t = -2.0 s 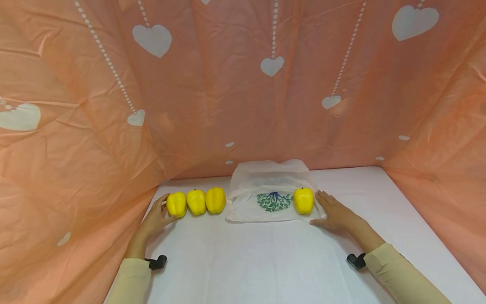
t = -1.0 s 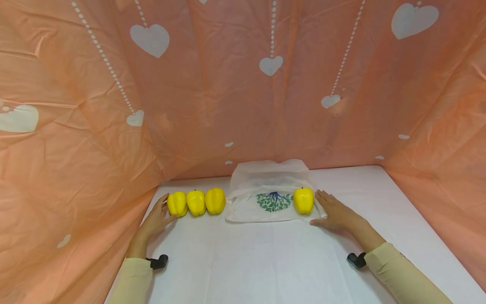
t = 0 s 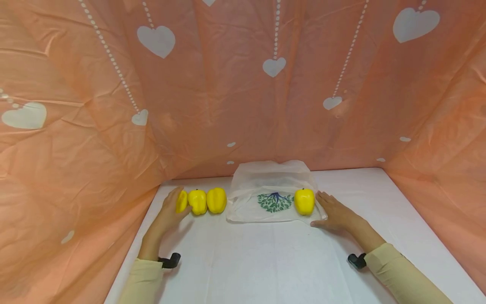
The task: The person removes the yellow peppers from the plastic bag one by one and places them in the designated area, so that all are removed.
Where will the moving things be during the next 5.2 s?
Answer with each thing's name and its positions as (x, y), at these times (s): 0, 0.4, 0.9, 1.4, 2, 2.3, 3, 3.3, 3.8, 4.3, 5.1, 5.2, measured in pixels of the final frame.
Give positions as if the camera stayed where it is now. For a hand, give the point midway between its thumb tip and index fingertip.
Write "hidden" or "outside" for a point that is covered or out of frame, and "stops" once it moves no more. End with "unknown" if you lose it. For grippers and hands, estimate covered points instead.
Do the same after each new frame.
left hand: (184, 198) (199, 197) (218, 197) (230, 198) (243, 200) (248, 201) (266, 202) (272, 202) (284, 202) (293, 203) (301, 201) (301, 201)

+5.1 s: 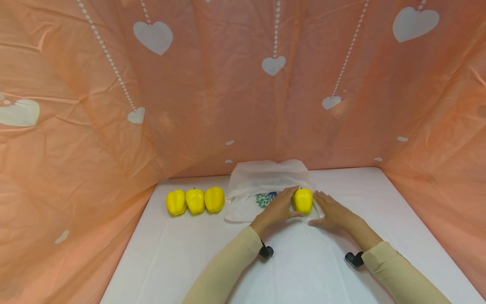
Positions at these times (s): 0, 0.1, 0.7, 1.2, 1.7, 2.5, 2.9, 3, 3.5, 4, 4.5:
yellow bell pepper: (302, 201) (302, 201) (301, 200) (295, 198) (286, 198) (271, 196) (263, 196) (261, 197) (252, 197) (240, 197) (227, 198)
left hand: (299, 200) (299, 200) (297, 199) (289, 198) (280, 198) (266, 197) (258, 198) (256, 198) (245, 198) (233, 199) (220, 200)

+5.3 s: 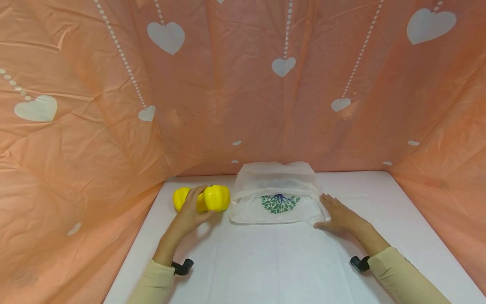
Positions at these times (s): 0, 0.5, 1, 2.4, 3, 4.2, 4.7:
yellow bell pepper: (215, 198) (203, 197) (192, 196) (164, 198) stops
left hand: (207, 200) (196, 199) (185, 198) (157, 201) (154, 204) (157, 202) (157, 201)

